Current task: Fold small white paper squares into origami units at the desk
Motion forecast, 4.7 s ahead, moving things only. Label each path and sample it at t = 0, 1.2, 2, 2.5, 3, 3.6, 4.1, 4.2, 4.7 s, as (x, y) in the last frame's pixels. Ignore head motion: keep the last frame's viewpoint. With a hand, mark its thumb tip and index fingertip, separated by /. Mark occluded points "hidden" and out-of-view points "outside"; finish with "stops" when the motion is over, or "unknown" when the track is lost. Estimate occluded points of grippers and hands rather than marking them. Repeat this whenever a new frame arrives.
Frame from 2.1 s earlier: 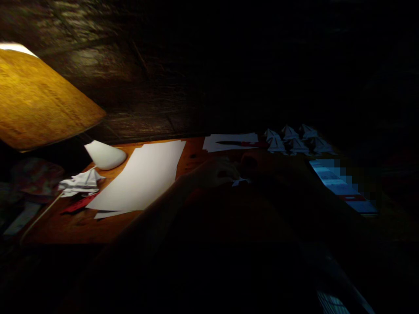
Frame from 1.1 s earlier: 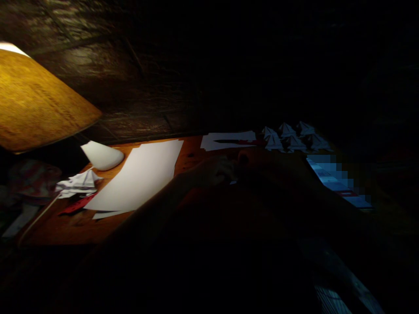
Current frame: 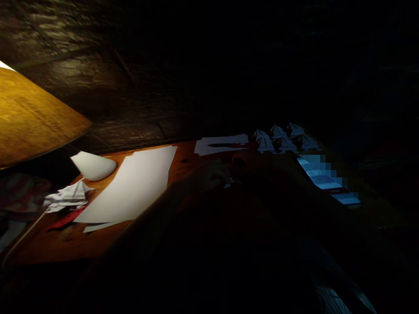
left hand: (220, 179)/(230, 185) (212, 179)/(228, 185) (212, 179)/(226, 186) (211, 181)/(227, 186) (210, 181)/(227, 186) (212, 181)/(227, 187) (215, 179)/(228, 179) stops

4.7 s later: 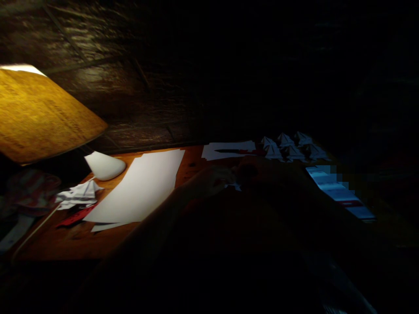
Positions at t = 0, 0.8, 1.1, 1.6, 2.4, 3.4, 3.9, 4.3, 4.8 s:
small folded white paper: (235, 184) (233, 184) (232, 185) hidden hidden (232, 171) (231, 185) (231, 185) (233, 182)
left hand: (224, 184)/(236, 187) (232, 199)/(241, 189) (233, 199)/(238, 190) stops
right hand: (245, 180)/(238, 174) (244, 175)/(246, 173) (237, 172)/(244, 174) (236, 170)/(244, 174) (241, 179)/(239, 179) (245, 181)/(239, 181) (244, 179)/(239, 176) (244, 178)/(241, 174) (244, 175)/(241, 172)

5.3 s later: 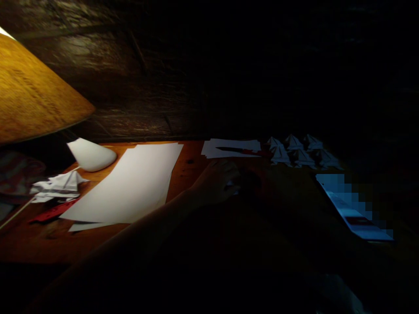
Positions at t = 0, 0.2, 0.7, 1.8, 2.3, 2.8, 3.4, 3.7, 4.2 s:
small folded white paper: (231, 186) (235, 182) (243, 173) (243, 171) (244, 172) (244, 172) (240, 171) (241, 171) (244, 173)
right hand: (246, 181)/(243, 174) (249, 181)/(244, 177) (252, 184)/(246, 186) (250, 182)/(247, 185) (251, 182)/(249, 185) (251, 182)/(247, 186) (252, 186)/(246, 187) (253, 185)/(245, 189) (256, 188)/(249, 193)

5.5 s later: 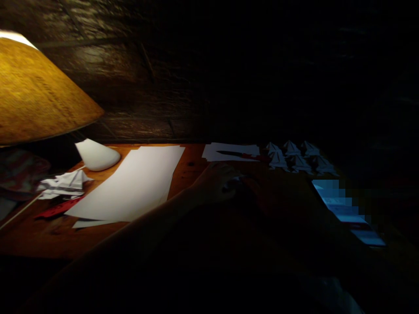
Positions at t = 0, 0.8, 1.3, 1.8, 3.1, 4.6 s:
small folded white paper: (236, 180) (235, 180) (236, 179) (240, 177) (235, 196) hidden
left hand: (234, 191)/(242, 176) (233, 192)/(237, 180) (235, 190)/(237, 179) (234, 188)/(238, 178) (236, 189)/(238, 187) (222, 184)/(233, 185)
right hand: (252, 194)/(242, 182) (246, 197)/(239, 184) (251, 204)/(243, 185) (251, 188)/(244, 185) (257, 180)/(250, 177) (239, 207)/(237, 184)

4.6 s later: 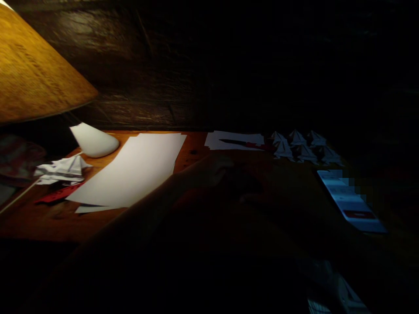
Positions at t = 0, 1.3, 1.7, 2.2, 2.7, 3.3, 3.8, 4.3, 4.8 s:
small folded white paper: hidden (236, 185) (243, 188) (252, 191) stops
left hand: (225, 173)/(236, 173) (236, 183)/(237, 185) (238, 184)/(244, 189) (239, 193)/(247, 199) (239, 200)/(253, 200) (239, 201)/(253, 200) (240, 204)/(255, 200) stops
right hand: (242, 195)/(240, 173) (258, 183)/(252, 183) (258, 177)/(252, 179) (256, 175)/(253, 176) (257, 175)/(257, 175) (258, 174)/(256, 175) (257, 173)/(256, 175) (255, 174)/(257, 176) (252, 174)/(257, 176)

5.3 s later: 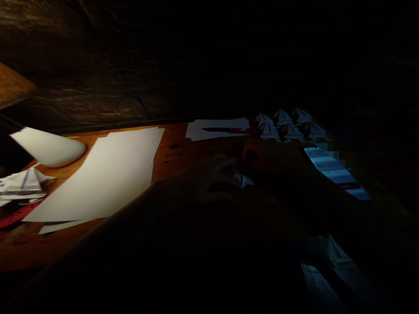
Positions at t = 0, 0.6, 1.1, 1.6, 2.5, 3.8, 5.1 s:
right hand: (247, 160)/(245, 162) (247, 160)/(246, 158) (245, 160)/(246, 158) (242, 162)/(245, 159) (237, 160)/(241, 159) (236, 159)/(237, 158) (243, 163)/(240, 153)

